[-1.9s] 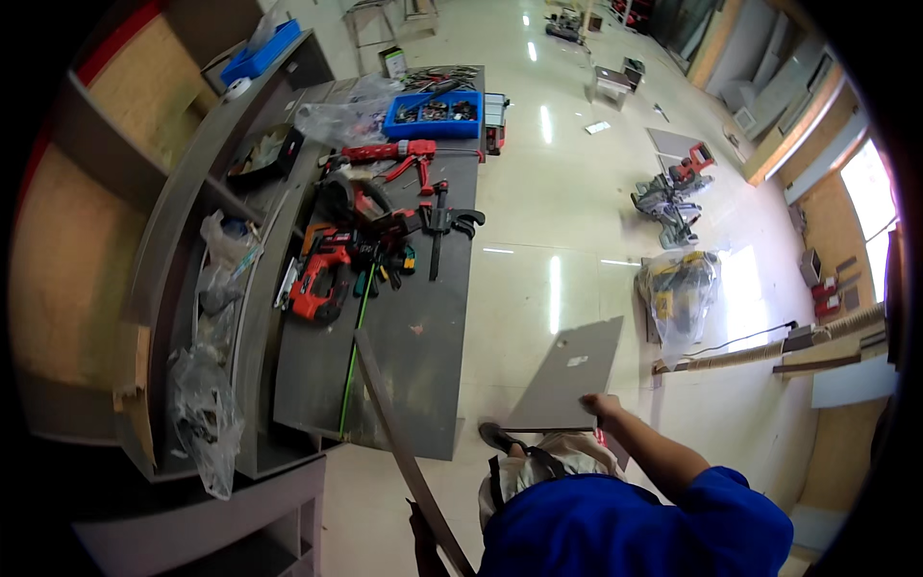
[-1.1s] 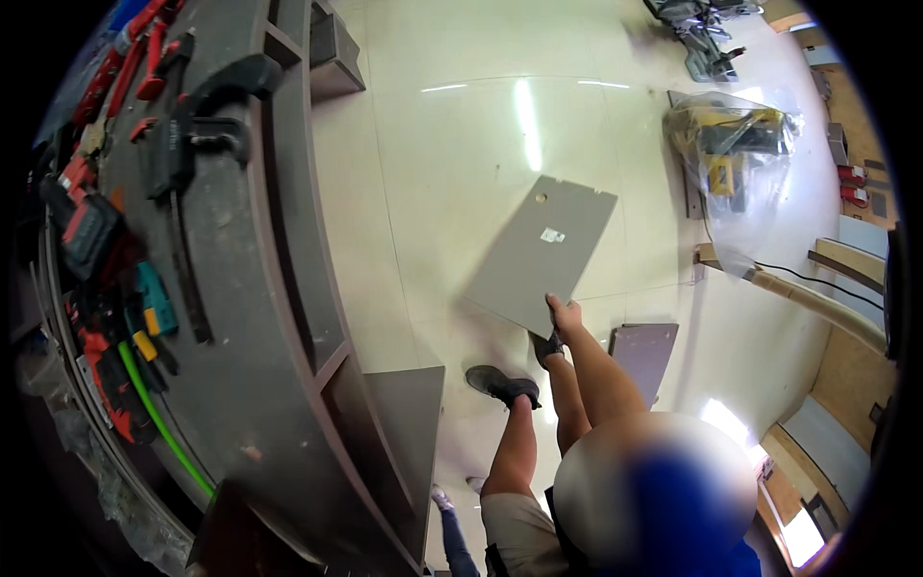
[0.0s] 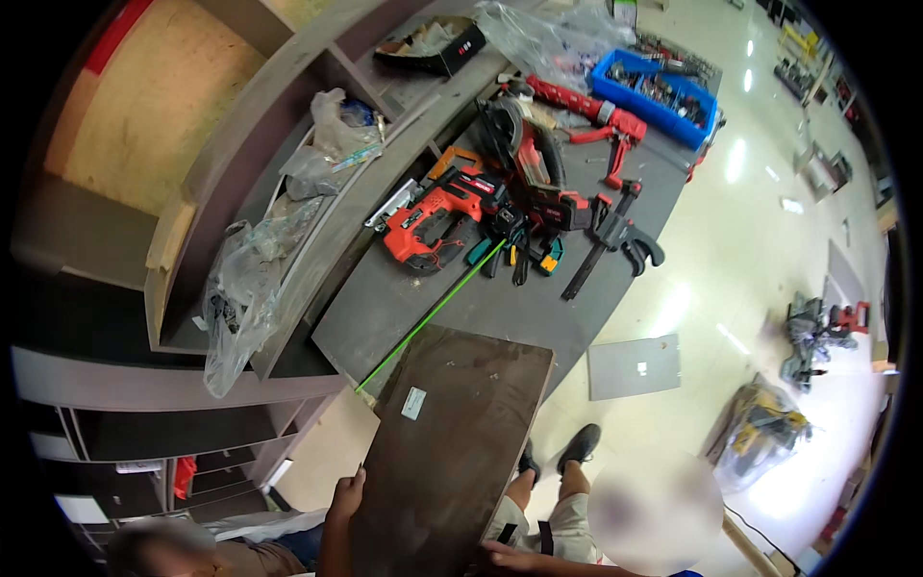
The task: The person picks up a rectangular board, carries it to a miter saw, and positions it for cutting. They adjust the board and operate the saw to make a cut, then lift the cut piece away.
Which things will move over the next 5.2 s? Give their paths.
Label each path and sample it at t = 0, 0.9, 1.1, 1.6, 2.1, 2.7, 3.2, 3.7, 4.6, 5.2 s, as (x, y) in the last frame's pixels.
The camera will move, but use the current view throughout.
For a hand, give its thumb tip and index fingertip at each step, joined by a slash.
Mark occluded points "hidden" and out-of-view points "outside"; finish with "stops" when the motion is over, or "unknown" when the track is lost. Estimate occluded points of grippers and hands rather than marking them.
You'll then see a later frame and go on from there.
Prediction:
long dark brown board: (444, 462) (445, 430) (451, 423) (446, 440) (446, 413) (410, 390) (385, 364) (460, 407) (402, 364) (446, 381)
white marking pen: (366, 398) (344, 397) (303, 481) (421, 566) (388, 540) hidden hidden hidden hidden (364, 487)
left hand: (362, 469)/(362, 469) (353, 409)/(342, 415) (315, 485)/(317, 493) (413, 558)/(422, 547) (383, 527)/(391, 520) (360, 508)/(369, 502) (348, 494)/(358, 494) (403, 502)/(409, 498) (370, 459)/(380, 458) (386, 481)/(392, 482)
right hand: (491, 548)/(469, 537) (479, 477)/(468, 481) (488, 468)/(485, 473) (491, 460)/(481, 459) (516, 494)/(516, 490) (589, 543)/(587, 543) outside (540, 567)/(542, 566) outside/(475, 574) (602, 519)/(599, 514)

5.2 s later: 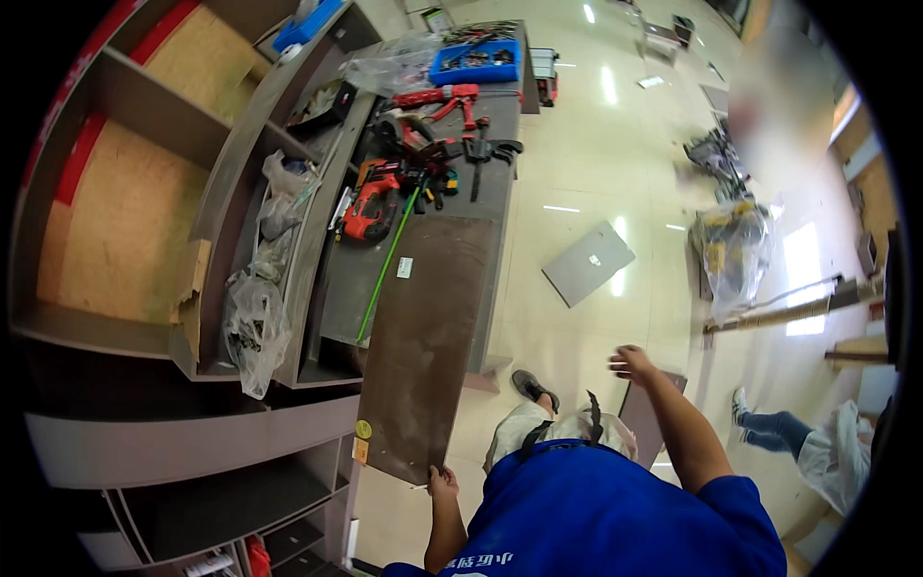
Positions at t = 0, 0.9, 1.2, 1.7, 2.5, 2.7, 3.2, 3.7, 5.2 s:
long dark brown board: (423, 346) (464, 361) (434, 364) (381, 359) (381, 348) (408, 355) (419, 381) (441, 364) outside
white marking pen: (421, 486) (471, 532) (428, 528) (356, 514) (356, 514) (371, 544) (385, 525) (408, 500) outside
left hand: (433, 463)/(440, 464) (473, 509)/(480, 514) (438, 531)/(428, 539) (363, 493)/(355, 492) (361, 497)/(356, 491) (374, 523)/(378, 523) (386, 507)/(400, 511) (406, 480)/(422, 490) outside
right hand: (621, 351)/(617, 353) (495, 389)/(496, 390) (448, 366)/(453, 368) (368, 328)/(390, 341) (390, 293)/(381, 264) (403, 326)/(391, 297) (388, 333)/(379, 314) (492, 310)/(479, 299) (360, 545)/(375, 531)

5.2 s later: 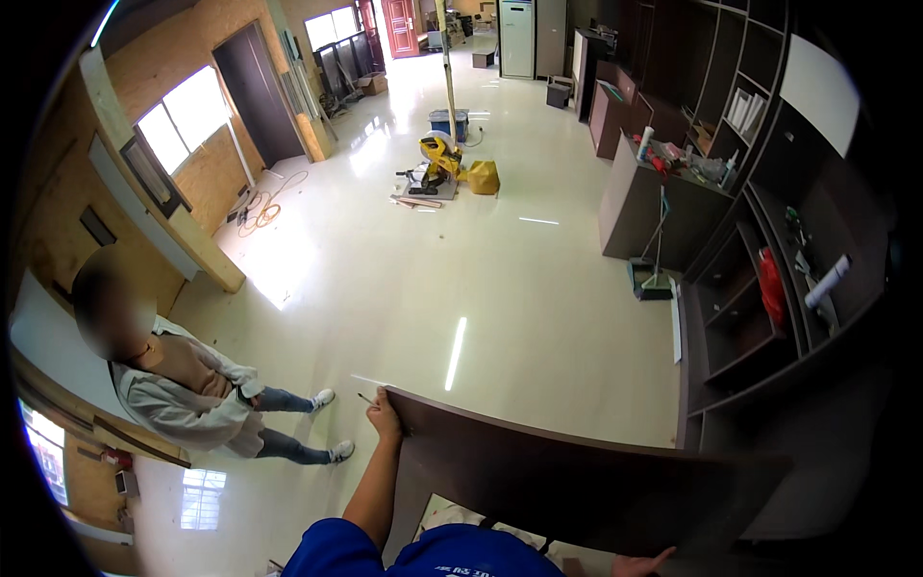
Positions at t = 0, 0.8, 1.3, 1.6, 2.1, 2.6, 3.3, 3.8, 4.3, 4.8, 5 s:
long dark brown board: (555, 488) (397, 152) (339, 55) (331, 97) (355, 93) (321, 87) (147, 251) (94, 354) (75, 472) hidden hidden
white marking pen: (368, 401) (294, 225) (277, 163) hidden hidden hidden (161, 227) (84, 383) (81, 515) hidden hidden
left hand: (379, 388)/(390, 405) (288, 295)/(300, 283) (281, 159)/(285, 159) (301, 116)/(303, 119) (331, 91)/(339, 97) (342, 75)/(351, 81) (162, 223)/(163, 247) (89, 367)/(89, 376) (81, 498)/(82, 507) unknown
right hand: (680, 544)/(662, 527) (446, 152)/(442, 146) (359, 71)/(360, 65) (351, 81)/(351, 80) (358, 79)/(361, 75) (295, 91)/(297, 89) (155, 243)/(153, 249) (113, 334)/(113, 348) (86, 451)/(88, 458) unknown

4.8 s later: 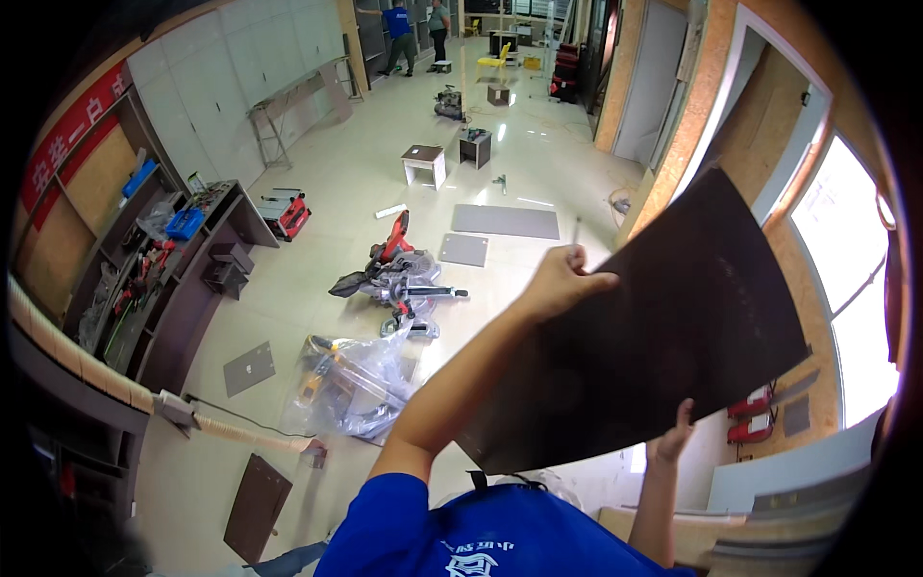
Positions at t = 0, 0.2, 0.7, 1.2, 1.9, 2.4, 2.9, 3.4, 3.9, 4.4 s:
long dark brown board: (635, 353) (583, 251) (524, 192) (514, 174) (483, 157) (480, 182) (481, 212) (486, 249) (432, 234) (462, 329)
white marking pen: (575, 238) (512, 176) (491, 140) (485, 132) (449, 121) (439, 164) (443, 189) (453, 220) hidden hidden
left hand: (614, 281)/(576, 275) (543, 201)/(517, 201) (514, 144)/(498, 151) (500, 133)/(488, 142) (463, 119)/(456, 129) (451, 157)/(448, 170) (452, 183)/(450, 194) (461, 217)/(458, 227) (451, 241)/(452, 246) (503, 286)/(495, 324)
right hand: (687, 400)/(687, 383) (628, 285)/(629, 280) (585, 184)/(569, 193) (555, 155)/(542, 166) (515, 130)/(506, 142) (499, 159)/(494, 173) (500, 181)/(496, 195) (504, 219)/(501, 234) (447, 214)/(438, 227) (502, 281)/(503, 296)

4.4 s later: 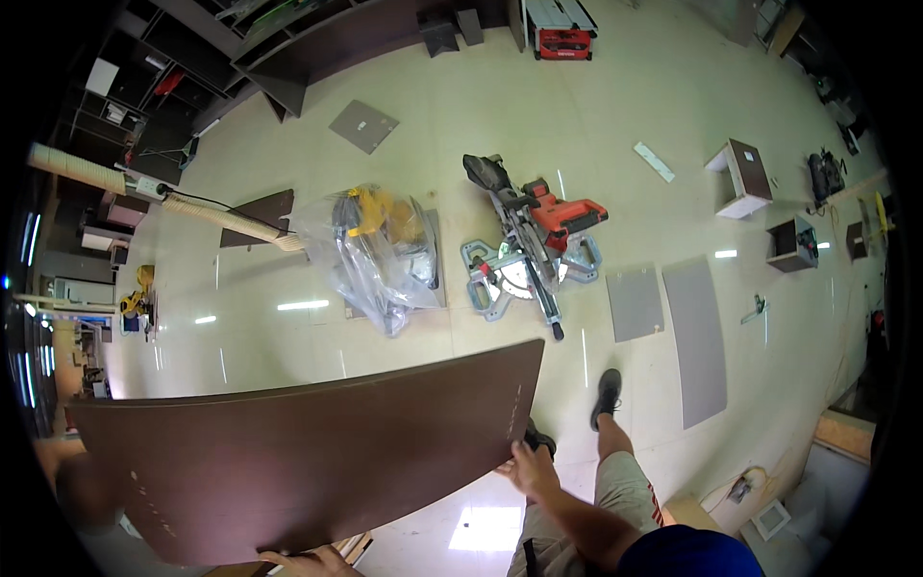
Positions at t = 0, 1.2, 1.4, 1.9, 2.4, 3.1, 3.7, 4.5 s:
long dark brown board: (317, 462) (488, 343) (490, 335) (481, 319) (490, 317) (478, 321) stops
white marking pen: hidden (436, 407) (442, 405) (455, 385) (448, 385) (427, 394) (432, 385) (430, 383)
left hand: (259, 555)/(262, 526) (440, 392)/(445, 394) (443, 392)/(448, 388) (454, 369)/(460, 372) (446, 367)/(452, 366) (427, 375)/(433, 374) (434, 367)/(439, 363) (436, 367)/(441, 365)
right hand: (518, 443)/(508, 439) (599, 323)/(598, 331) (595, 320)/(595, 327) (531, 317)/(534, 297) (563, 332)/(568, 328) (567, 319)/(569, 319) (566, 320)/(563, 323) (561, 329)/(567, 312)

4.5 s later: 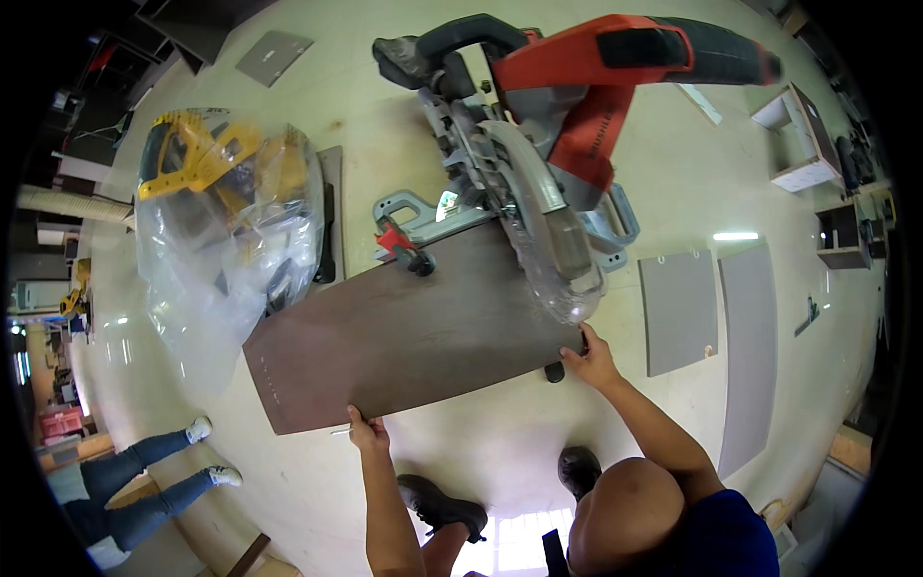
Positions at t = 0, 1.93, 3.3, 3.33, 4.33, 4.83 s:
long dark brown board: (411, 329) (433, 297) (430, 367) (429, 367) (423, 341) (414, 334)
white marking pen: (340, 431) (180, 355) (310, 323) (309, 322) (380, 440) (365, 430)
left hand: (348, 405)/(358, 401) (205, 367)/(182, 354) (337, 341)/(316, 336) (338, 339)/(316, 334) (390, 422)/(397, 415) (374, 407)/(385, 403)
right hand: (563, 353)/(574, 321) (616, 242)/(610, 222) (590, 289)/(591, 314) (590, 289)/(593, 313) (559, 278)/(570, 294) (546, 281)/(553, 292)

